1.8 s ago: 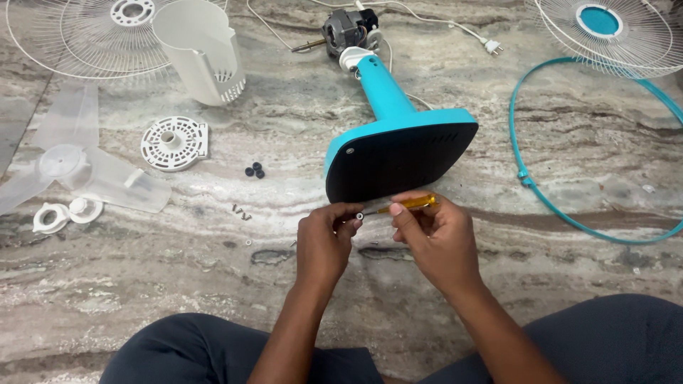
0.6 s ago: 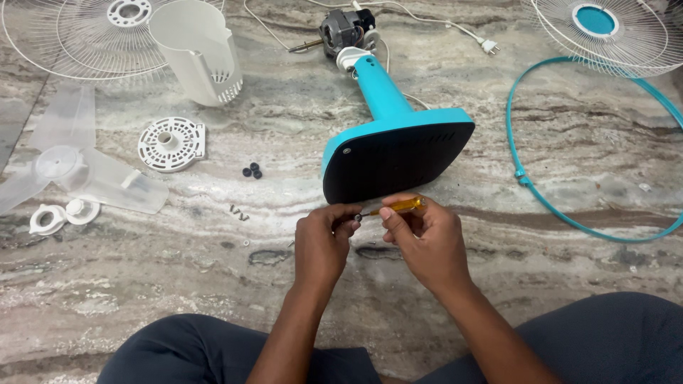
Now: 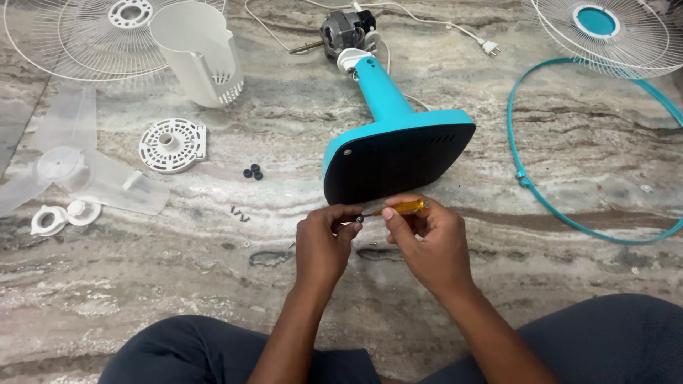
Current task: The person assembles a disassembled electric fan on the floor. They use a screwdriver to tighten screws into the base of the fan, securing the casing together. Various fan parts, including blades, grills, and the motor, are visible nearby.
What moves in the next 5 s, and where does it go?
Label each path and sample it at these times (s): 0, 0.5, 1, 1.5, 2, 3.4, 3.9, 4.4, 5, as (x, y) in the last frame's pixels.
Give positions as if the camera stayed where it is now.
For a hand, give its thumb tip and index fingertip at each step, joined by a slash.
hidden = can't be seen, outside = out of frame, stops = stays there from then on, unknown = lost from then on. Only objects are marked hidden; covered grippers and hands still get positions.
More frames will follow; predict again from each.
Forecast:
small black rubber foot with metal washer: (360, 219) (359, 219) (359, 221) (365, 218) (372, 221) stops
left hand: (357, 225)/(356, 207) (358, 224)/(357, 208) (356, 223)/(357, 209) (362, 223)/(358, 203) (372, 229)/(366, 211) (367, 229)/(371, 220) (367, 226)/(372, 219) (366, 227)/(371, 221) (373, 235)/(372, 213)
right hand: (386, 212)/(387, 206) (384, 215)/(384, 207) (384, 215)/(382, 208) (392, 208)/(388, 202) (381, 219)/(389, 210) stops

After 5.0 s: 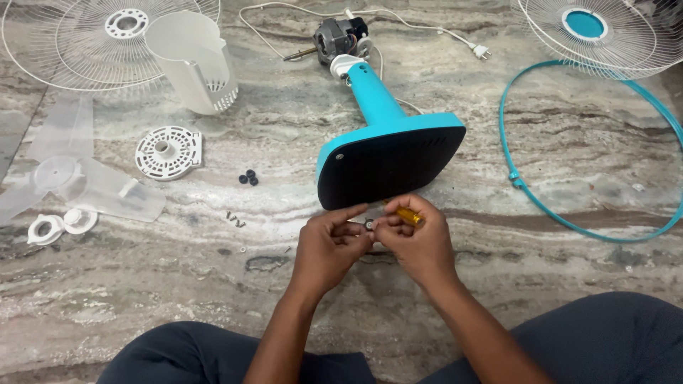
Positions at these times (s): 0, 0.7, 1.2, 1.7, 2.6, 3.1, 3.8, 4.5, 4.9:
yellow-handled screwdriver: (403, 213) (397, 206) (390, 214) (385, 222) (390, 216) stops
small black rubber foot with metal washer: (369, 225) (355, 222) stops
left hand: (369, 236)/(368, 214) (359, 228)/(354, 211) stops
right hand: (378, 223)/(384, 211) (395, 201)/(383, 205) (378, 213)/(375, 210) (367, 224)/(364, 219) (376, 216)/(372, 212) stops

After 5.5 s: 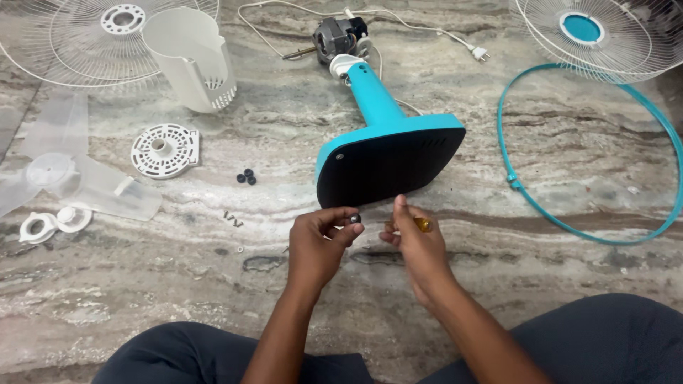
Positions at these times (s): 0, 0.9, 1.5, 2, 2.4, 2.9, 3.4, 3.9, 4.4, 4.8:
yellow-handled screwdriver: (419, 223) (394, 231) (377, 223) (361, 222) (361, 221) (360, 218) (366, 209) (399, 199) (362, 228) (361, 240)
small black rubber foot with metal washer: (355, 219) (353, 221) (345, 216) (334, 213) (334, 213) (334, 210) hidden hidden hidden hidden
left hand: (364, 225)/(356, 211) (355, 228)/(358, 227) (343, 225)/(350, 225) (326, 218)/(315, 177) (327, 219)/(320, 182) (330, 216)/(322, 181) (327, 213)/(322, 175) (332, 214)/(320, 177) (334, 214)/(321, 178) (325, 214)/(323, 178)
right hand: (401, 202)/(391, 227) (359, 232)/(360, 219) (350, 224)/(351, 215) (341, 218)/(340, 210) (341, 217)/(340, 208) (342, 213)/(344, 206) (345, 210)/(350, 207) (381, 195)/(380, 209) (364, 236)/(377, 215) (361, 246)/(359, 237)

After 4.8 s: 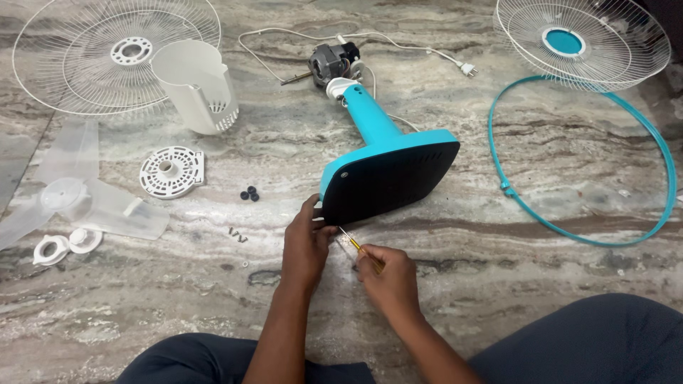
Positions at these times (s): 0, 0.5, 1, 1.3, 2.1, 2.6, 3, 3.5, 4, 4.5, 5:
yellow-handled screwdriver: (362, 252) (362, 255) (361, 254) (360, 253) (359, 253) (349, 245) stops
right hand: (361, 258)/(360, 250) (359, 258)/(357, 248) (356, 258)/(356, 249) (355, 260)/(358, 246) (351, 254)/(360, 248) (349, 246)/(340, 262) (349, 251)/(354, 255) (351, 241)/(342, 256) (348, 250)/(352, 259) (351, 246)/(351, 260) (349, 248)/(350, 242)

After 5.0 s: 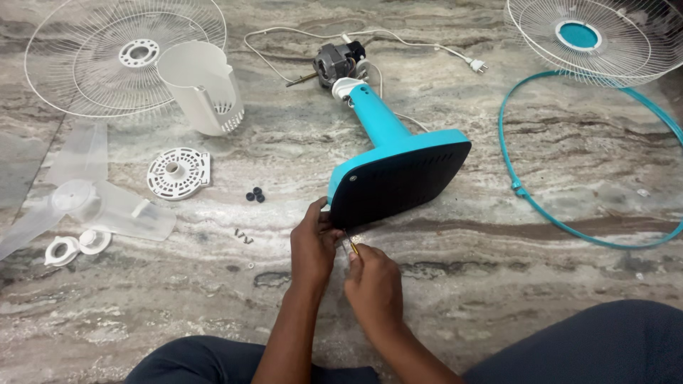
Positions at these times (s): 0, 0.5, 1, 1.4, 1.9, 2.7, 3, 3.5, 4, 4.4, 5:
yellow-handled screwdriver: (354, 249) (355, 242) (352, 244) (355, 246) (358, 256) (364, 262) (365, 261) (361, 254) (365, 261) (363, 243) (365, 243)
left hand: (331, 231)/(329, 197) (330, 232)/(328, 195) (329, 234)/(326, 198) (329, 232)/(326, 198) (329, 233)/(329, 200) (333, 233)/(331, 204) (330, 232)/(329, 201) (330, 228)/(329, 201) (332, 228)/(330, 200) (331, 232)/(332, 196) (349, 233)/(333, 196)
right hand: (354, 252)/(355, 245) (355, 248)/(352, 250) (350, 246)/(349, 258) (354, 251)/(358, 250) (354, 252)/(358, 254) (357, 247)/(356, 254) (360, 246)/(358, 253) (352, 248)/(356, 253) (355, 245)/(353, 255) (360, 246)/(361, 254) (361, 248)/(363, 253)

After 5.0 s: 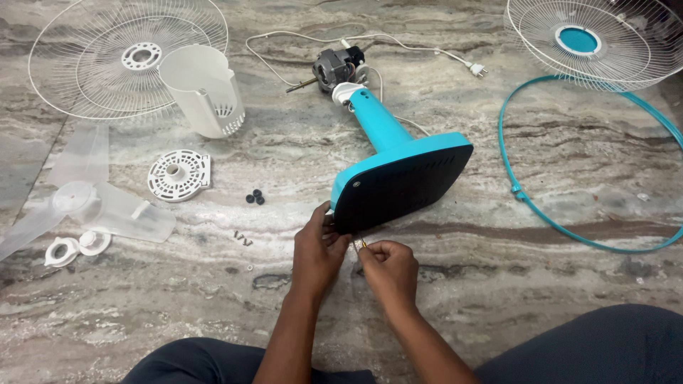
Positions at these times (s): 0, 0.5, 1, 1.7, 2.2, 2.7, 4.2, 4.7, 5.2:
yellow-handled screwdriver: (365, 246) (372, 249) (371, 253) (365, 265) (400, 227) (385, 224) (380, 223) stops
left hand: (349, 237)/(333, 199) (347, 241)/(336, 200) (337, 238)/(335, 202) (310, 224)/(306, 220) (354, 196)/(344, 163) (357, 189)/(353, 161) (350, 199)/(354, 161) (355, 203)/(356, 168) (349, 207)/(350, 170)
right hand: (361, 251)/(363, 257) (359, 248)/(364, 253) (356, 257)/(364, 256) (362, 281)/(358, 271) (403, 228)/(392, 227) (386, 229)/(377, 228) (386, 220)/(369, 231) (379, 222)/(372, 234) (377, 222)/(372, 218)

